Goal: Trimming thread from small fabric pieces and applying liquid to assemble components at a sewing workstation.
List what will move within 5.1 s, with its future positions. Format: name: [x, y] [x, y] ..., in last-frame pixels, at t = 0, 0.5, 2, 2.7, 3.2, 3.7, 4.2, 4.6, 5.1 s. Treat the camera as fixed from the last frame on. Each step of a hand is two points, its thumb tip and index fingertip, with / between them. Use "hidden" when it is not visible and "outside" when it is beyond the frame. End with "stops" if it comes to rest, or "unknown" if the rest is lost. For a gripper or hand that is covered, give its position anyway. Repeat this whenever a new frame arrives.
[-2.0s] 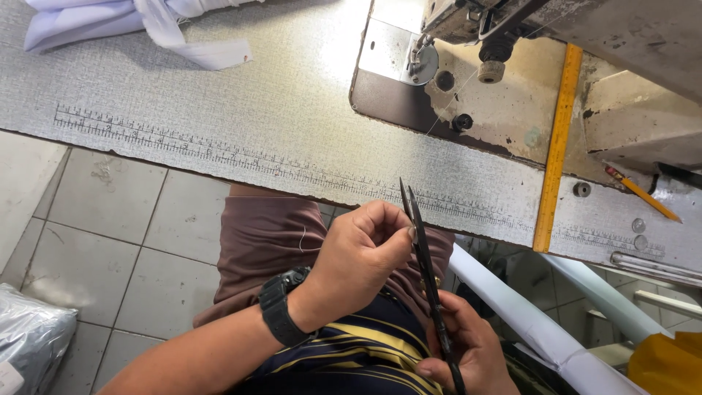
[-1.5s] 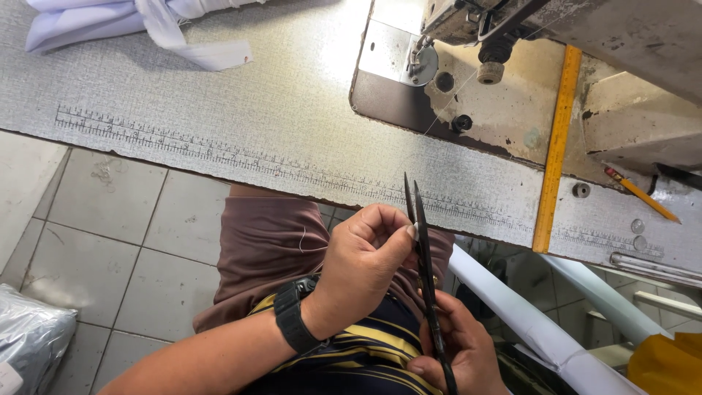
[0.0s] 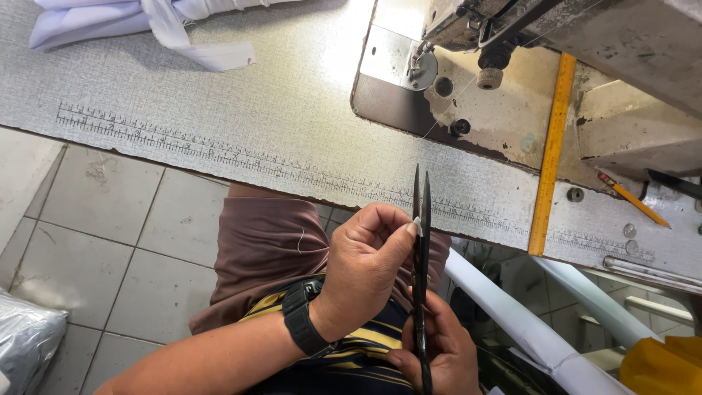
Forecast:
large black tailor's scissors: [420, 267] [421, 268] [542, 161] stops
small white fabric disc: [417, 226] [420, 227] [421, 250] [443, 265] [441, 267] [450, 261] [458, 244] [472, 249] [461, 243]
left hand: [414, 226]/[410, 235] [418, 224]/[411, 232] [417, 241]/[407, 247] [438, 271]/[438, 260] [435, 273]/[432, 273] [447, 267]/[440, 268] [456, 242]/[453, 253] [469, 253]/[462, 262] [461, 241]/[448, 248]
right hand: [386, 353]/[412, 288] [390, 354]/[416, 288] [435, 269]/[450, 244] [457, 268]/[445, 266] [453, 262]/[444, 280] [458, 263]/[452, 261] [480, 252]/[463, 251] [478, 253]/[472, 257] [515, 226]/[533, 207]

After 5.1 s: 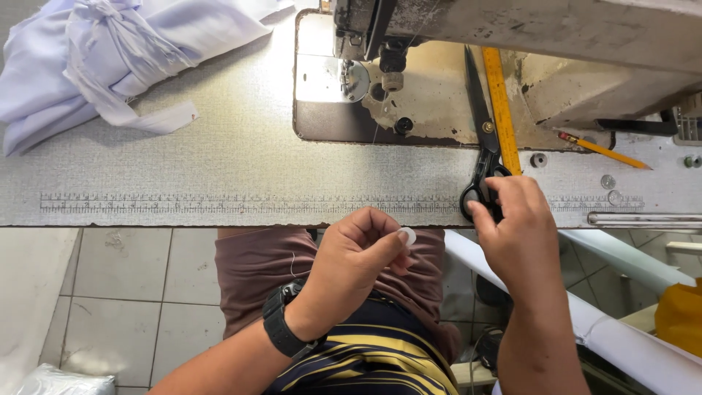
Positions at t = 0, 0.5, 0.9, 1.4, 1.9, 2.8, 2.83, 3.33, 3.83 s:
large black tailor's scissors: [488, 138] [493, 147] [419, 274] [396, 268] [396, 269] [397, 271] [397, 271] [446, 243] [523, 239]
small white fabric disc: [407, 236] [375, 221] [367, 208] [372, 213] [369, 212] [369, 215] [369, 215] [412, 210] hidden
left hand: [406, 234]/[397, 243] [382, 224]/[373, 232] [373, 210]/[371, 224] [378, 216]/[374, 220] [376, 215]/[375, 221] [378, 217]/[371, 223] [378, 217]/[371, 223] [410, 207]/[403, 215] [463, 124]/[463, 122]
right hand: [474, 204]/[486, 182] [497, 195]/[507, 154] [397, 348]/[418, 275] [381, 356]/[397, 272] [379, 351]/[397, 272] [380, 352]/[399, 273] [380, 353]/[399, 273] [414, 306]/[442, 256] [490, 291]/[527, 250]

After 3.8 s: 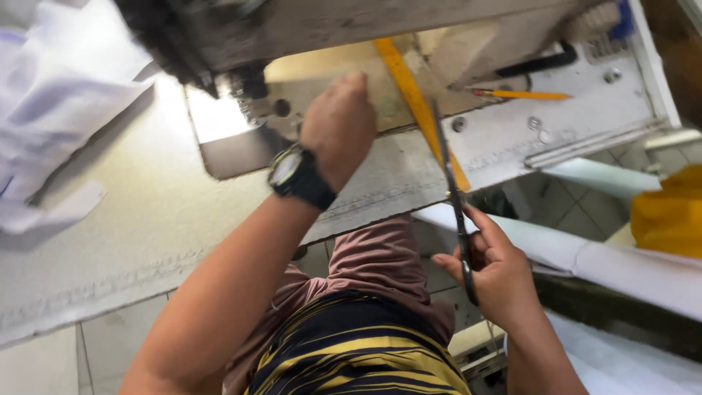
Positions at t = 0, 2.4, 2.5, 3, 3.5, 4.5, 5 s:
large black tailor's scissors: [455, 201] [564, 301] [556, 297] [558, 297] [531, 286] [508, 279] [506, 268]
left hand: [364, 109]/[363, 106] [561, 287]/[556, 328] [555, 279]/[562, 323] [554, 302]/[521, 329] [519, 303]/[534, 286] [507, 298]/[509, 279] [493, 287]/[513, 266]

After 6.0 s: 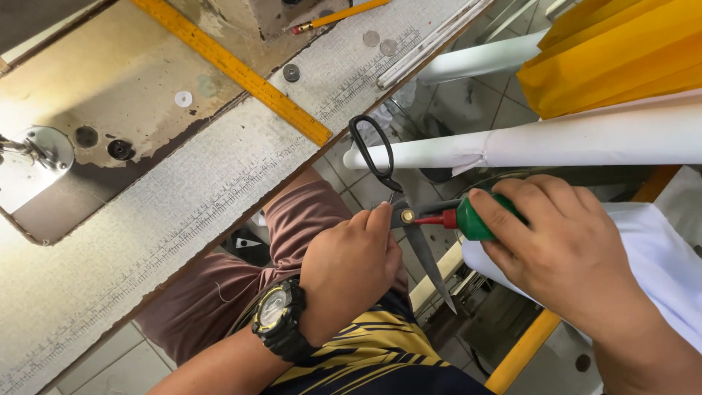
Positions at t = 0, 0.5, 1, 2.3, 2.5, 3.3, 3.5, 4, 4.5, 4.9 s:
large black tailor's scissors: [405, 216] [409, 216] [416, 229] [414, 225] [406, 214] [418, 168] [409, 171] [422, 171] [430, 181] [430, 183]
green oil bottle with red nozzle: [483, 217] [485, 227] [488, 202] outside outside outside stops
left hand: [385, 239]/[382, 233] [393, 244]/[389, 205] [391, 247]/[389, 242] [392, 241]/[385, 238] [384, 230]/[377, 235] [435, 215]/[423, 193] [421, 224]/[413, 200] [408, 216]/[413, 220] [412, 224]/[421, 225] [411, 226]/[420, 218]
right hand: [486, 233]/[477, 197] [481, 248]/[479, 209] [485, 215]/[475, 183] outside outside [437, 208]/[425, 203] [442, 207]/[436, 201] [462, 202]/[449, 191] [417, 242]/[412, 248] [407, 245]/[407, 253]

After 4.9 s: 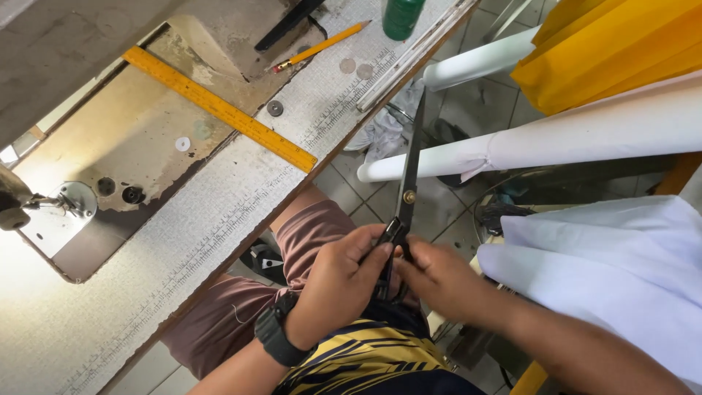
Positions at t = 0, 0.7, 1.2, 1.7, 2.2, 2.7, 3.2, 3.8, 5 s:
large black tailor's scissors: [408, 201] [389, 202] [386, 206] [389, 225] [372, 217] [351, 215] [353, 210] [354, 208] [342, 214]
green oil bottle with red nozzle: [403, 15] [403, 15] [403, 15] [403, 15] [403, 15] [382, 108] [361, 204] [370, 204] [364, 8]
left hand: [385, 246]/[397, 237] [370, 245]/[386, 236] [374, 251]/[384, 252] [363, 273]/[373, 263] [354, 262]/[366, 263] [333, 264]/[355, 266] [337, 262]/[355, 267] [336, 257]/[355, 264] [324, 269]/[339, 265]
right hand: [395, 262]/[397, 271] [385, 264]/[394, 274] [397, 273]/[396, 278] [458, 213]/[446, 209] [450, 183]/[441, 158] unknown

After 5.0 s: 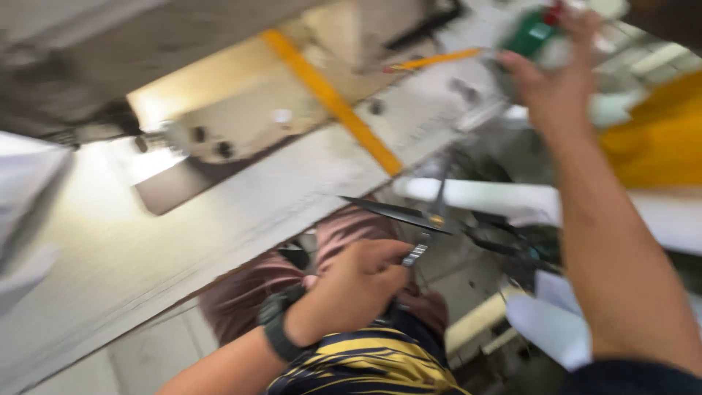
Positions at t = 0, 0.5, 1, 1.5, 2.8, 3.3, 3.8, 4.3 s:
large black tailor's scissors: [434, 223] [452, 207] [416, 220] [359, 215] [347, 235] [337, 175] [309, 125] [304, 120]
green oil bottle with red nozzle: [532, 35] [448, 71] stops
small black round button mold: [224, 149] [224, 149] [224, 149] [224, 149] [224, 149] [230, 179] [237, 214] [245, 253]
left hand: [403, 270]/[416, 270] [422, 252]/[432, 245] [384, 275]/[403, 249] [338, 292]/[346, 241] [188, 255]/[175, 236] [218, 142]/[217, 129] [196, 174]/[206, 174] [242, 236]/[250, 235]
right hand: [513, 55]/[564, 23] [465, 242]/[457, 254] [433, 251]/[418, 247] [392, 244]/[381, 234] [361, 294]/[363, 270] [354, 224]/[353, 153] [326, 166]/[317, 96] [281, 121]/[289, 121]

